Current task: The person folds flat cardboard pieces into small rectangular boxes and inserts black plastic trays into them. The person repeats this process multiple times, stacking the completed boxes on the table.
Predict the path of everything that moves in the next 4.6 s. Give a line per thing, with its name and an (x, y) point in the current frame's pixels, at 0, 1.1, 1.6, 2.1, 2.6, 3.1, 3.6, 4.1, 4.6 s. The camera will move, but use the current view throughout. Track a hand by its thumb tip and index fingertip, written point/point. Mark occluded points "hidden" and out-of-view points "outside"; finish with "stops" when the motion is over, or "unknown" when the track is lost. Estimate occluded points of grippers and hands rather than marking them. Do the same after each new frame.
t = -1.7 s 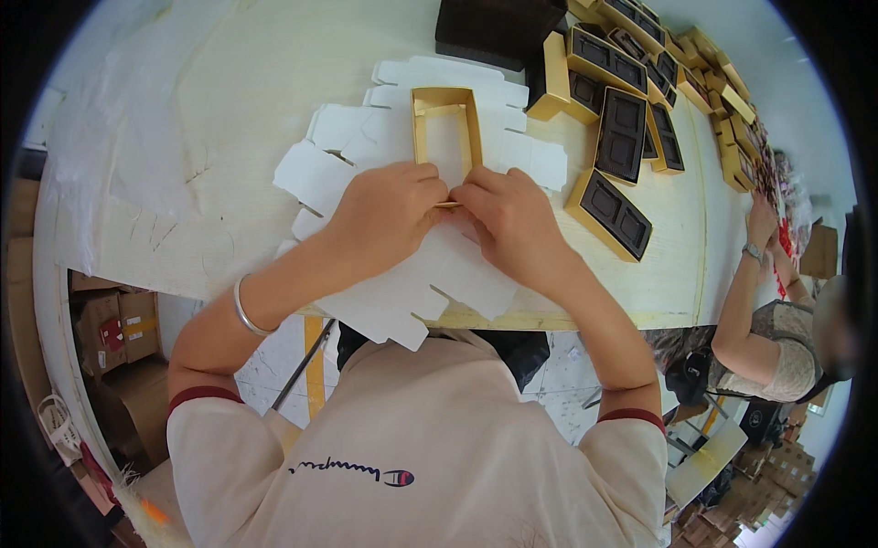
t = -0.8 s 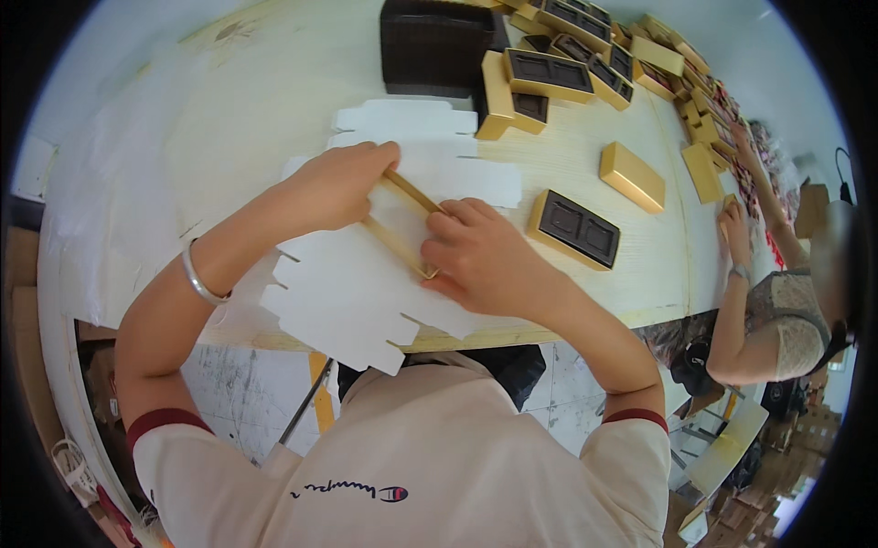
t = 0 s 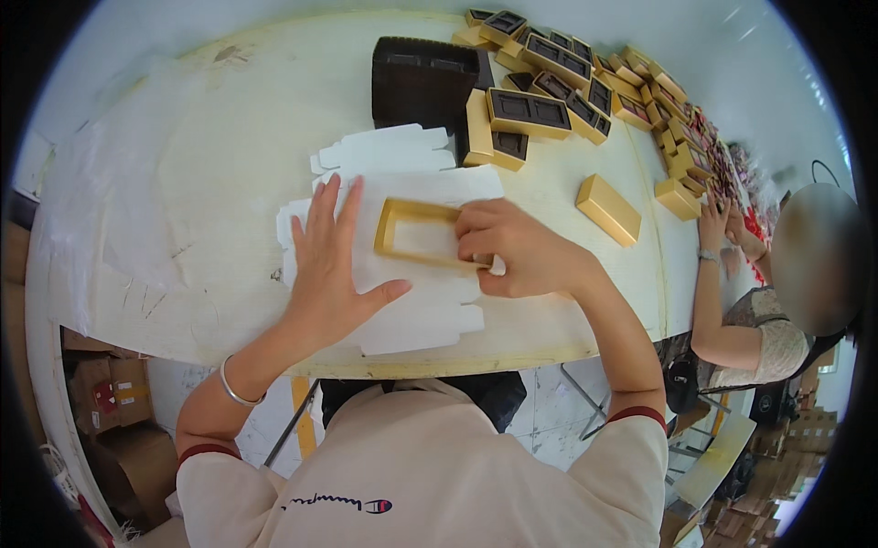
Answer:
gold cardboard box: (432, 233) (408, 249) (430, 273) (433, 274) (439, 266) (443, 264) (565, 173) (545, 182) (545, 182)
black plastic tray: hidden (478, 255) (437, 268) (433, 264) (443, 258) (444, 257) (570, 161) (552, 177) (552, 177)
gold cardboard box: hidden hidden hidden hidden hidden hidden (399, 271) (398, 255) (387, 250)
left hand: (398, 283)/(362, 186) (389, 288)/(401, 204) (391, 298)/(420, 229) (380, 300)/(420, 237) (417, 283)/(452, 244) (414, 308)/(449, 245) (384, 357)/(393, 295) (380, 310)/(373, 303) (374, 299)/(364, 294)
right hand: (488, 280)/(476, 269) (511, 213)/(505, 222) (502, 301)/(490, 265) (480, 293)/(467, 255) (476, 284)/(473, 254) (463, 303)/(461, 252) (588, 190)/(592, 167) (443, 303)/(450, 289) (437, 292)/(437, 281)

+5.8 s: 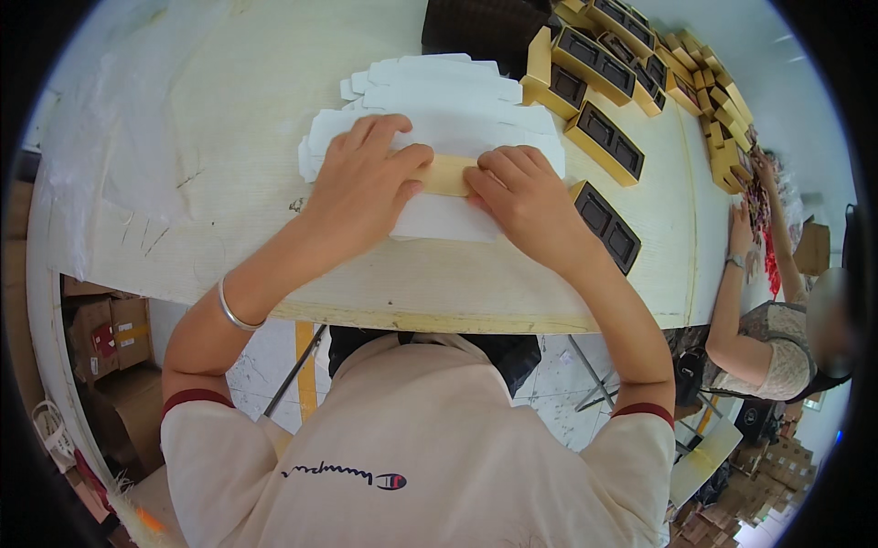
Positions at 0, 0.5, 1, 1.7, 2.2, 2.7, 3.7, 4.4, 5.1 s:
gold cardboard box: (439, 153) (439, 136) (452, 159) (442, 158) (438, 146) (433, 152) (446, 156) (439, 149) (440, 147)
left hand: (410, 175)/(410, 166) (416, 148)/(410, 142) (399, 161)/(373, 56) (427, 222)/(432, 190) (414, 199)/(414, 188) (389, 128)/(408, 103) (438, 227)/(444, 187) (443, 206)/(430, 206) (429, 213)/(426, 206)
right hand: (480, 198)/(474, 180) (468, 151)/(472, 153) (442, 288)/(440, 222) (474, 177)/(478, 170) (491, 190)/(478, 183) (461, 194)/(442, 175) (451, 224)/(462, 202) (464, 229)/(467, 201) (453, 225)/(451, 208)

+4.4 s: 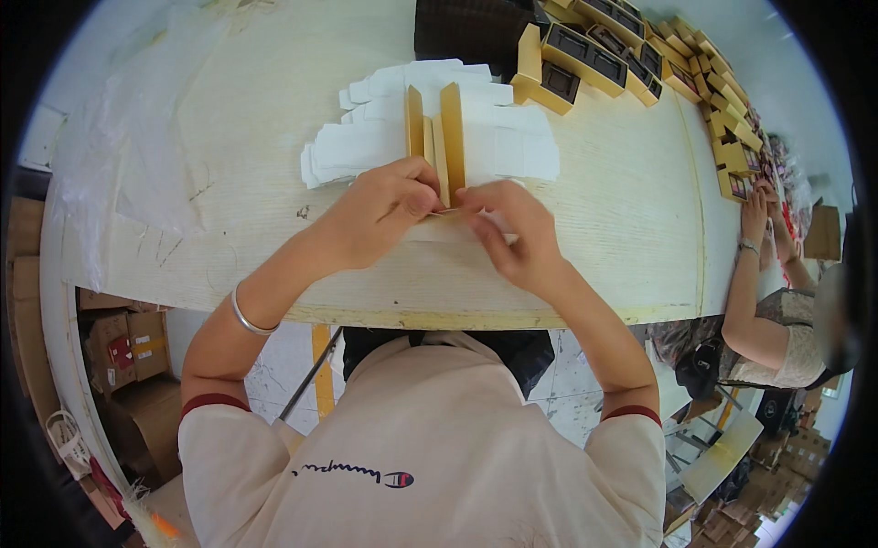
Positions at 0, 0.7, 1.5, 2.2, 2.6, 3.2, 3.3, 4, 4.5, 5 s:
gold cardboard box: (436, 151) (438, 149) (447, 172) (430, 153) (437, 160) (437, 154) (436, 153) (444, 172) (423, 187) (443, 214)
black plastic tray: hidden hidden hidden hidden hidden hidden hidden outside (481, 188) (451, 199)
left hand: (443, 206)/(432, 206) (432, 213)/(428, 206) (417, 238)/(418, 212) (434, 222)/(428, 213) (431, 219)/(438, 194) (435, 226)/(429, 213) (429, 233)/(415, 214) (404, 221)/(407, 146) (407, 220)/(431, 140) (421, 232)/(450, 150)
right hand: (466, 227)/(466, 199) (456, 224)/(452, 208) (497, 233)/(472, 205) (483, 250)/(476, 207) (457, 223)/(470, 192) (455, 225)/(449, 217) (454, 210)/(448, 200) outside (522, 157)/(526, 181) (507, 250)/(497, 194)

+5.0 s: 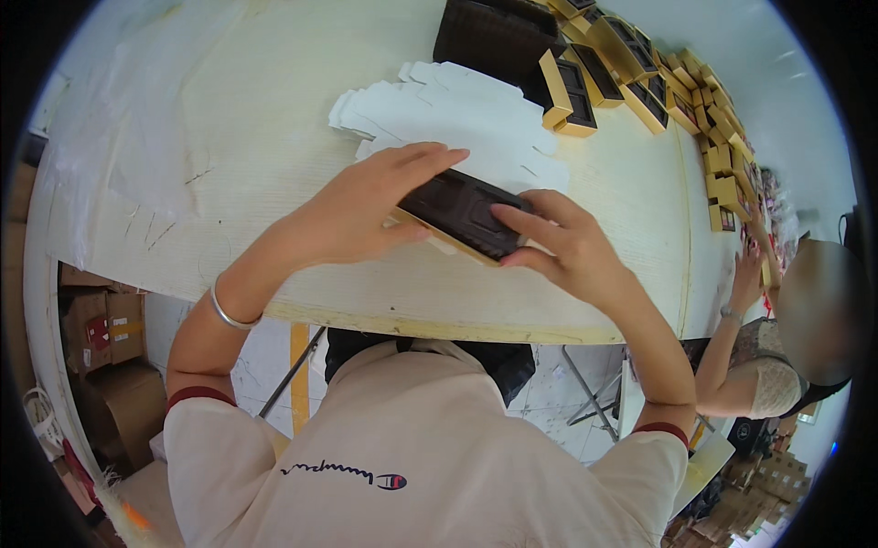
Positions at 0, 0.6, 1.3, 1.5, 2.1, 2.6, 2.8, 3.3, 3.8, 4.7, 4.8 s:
gold cardboard box: (453, 226) (455, 210) (450, 203) (452, 202) (455, 215) (633, 184) stops
black plastic tray: (464, 212) (458, 206) (458, 202) (460, 199) (461, 206) (643, 183) stops
gold cardboard box: hidden hidden hidden hidden hidden (437, 170) (439, 190) (438, 171) (437, 157) (438, 211) (443, 207)
left hand: (423, 240)/(461, 162) (452, 259)/(478, 177) (455, 252)/(463, 169) (441, 231)/(453, 157) (417, 247)/(445, 165) (417, 268)/(439, 185) (420, 265)/(431, 200) (413, 196)/(418, 174) (409, 180)/(407, 171) (425, 171)/(453, 144) (432, 170)/(458, 148)
right hand: (507, 265)/(502, 210) (508, 234)/(482, 209) (444, 296)/(469, 203) (459, 283)/(473, 222) (471, 253)/(476, 219) (613, 229)/(630, 194) (486, 274)/(492, 227) (469, 216)/(472, 201) (477, 195)/(474, 191) (492, 282)/(503, 232) (487, 290)/(494, 248)

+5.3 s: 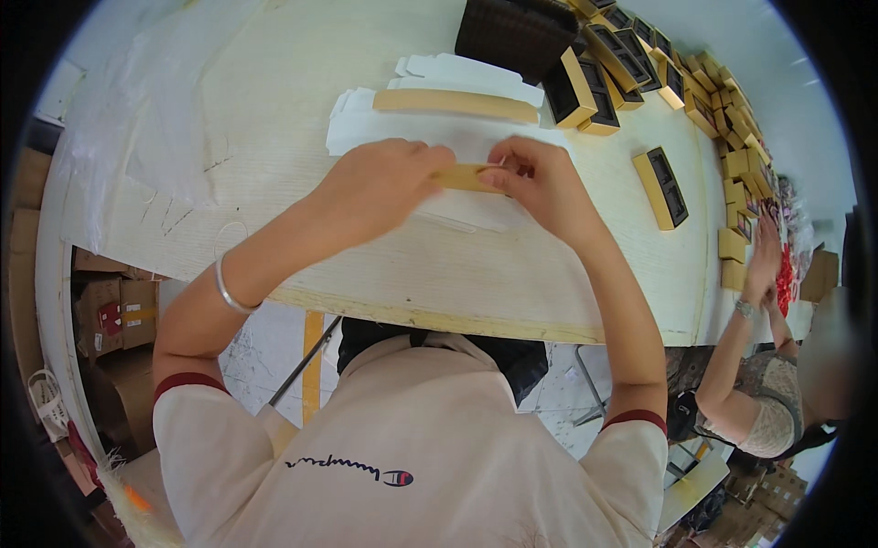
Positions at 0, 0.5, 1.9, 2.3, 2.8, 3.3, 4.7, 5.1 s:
gold cardboard box: (450, 144) (451, 134) (471, 174) (461, 166) (448, 167) (446, 160) (460, 192) (454, 179)
left hand: (440, 200)/(443, 166) (431, 184)/(431, 161) (417, 236)/(449, 216) (452, 226)/(467, 199) (449, 228)/(445, 219) (447, 191)/(446, 186) (419, 269)/(438, 238) (456, 246)/(450, 237)
right hand: (485, 182)/(490, 169) (493, 189)/(482, 166) (486, 229)/(497, 220) (484, 224)/(478, 195) (490, 259)/(468, 216) (466, 222)/(471, 206) (502, 262)/(482, 232) (478, 254)/(476, 224)

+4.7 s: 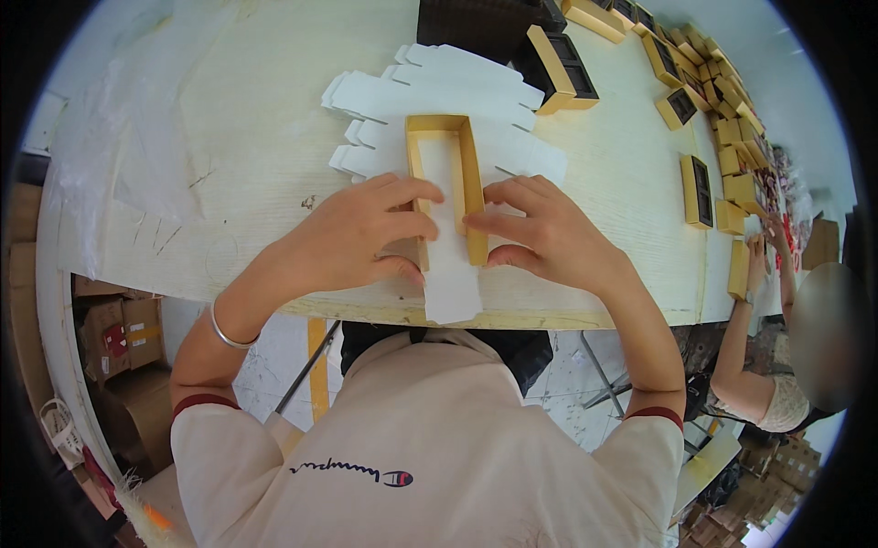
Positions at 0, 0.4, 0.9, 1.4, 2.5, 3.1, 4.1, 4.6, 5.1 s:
gold cardboard box: (444, 185) (438, 172) (429, 162) (422, 152) (456, 165) (447, 180) (448, 200) stops
black plastic tray: hidden hidden hidden hidden outside (531, 184) (455, 188) stops
left hand: (409, 267)/(425, 233) (445, 241)/(438, 231) (427, 224)/(432, 203) (431, 217)/(423, 206) (432, 204)/(423, 129) (417, 213)/(441, 126) (422, 221)/(450, 144) (447, 237)/(465, 145) (458, 225)/(456, 135)
right hand: (494, 253)/(470, 224) (468, 247)/(463, 216) (461, 229)/(462, 197) (453, 219)/(450, 214) (523, 8)/(530, 1) (559, 148)/(531, 158) (526, 223)/(508, 187) (529, 220)/(507, 197) (479, 263)/(489, 226)

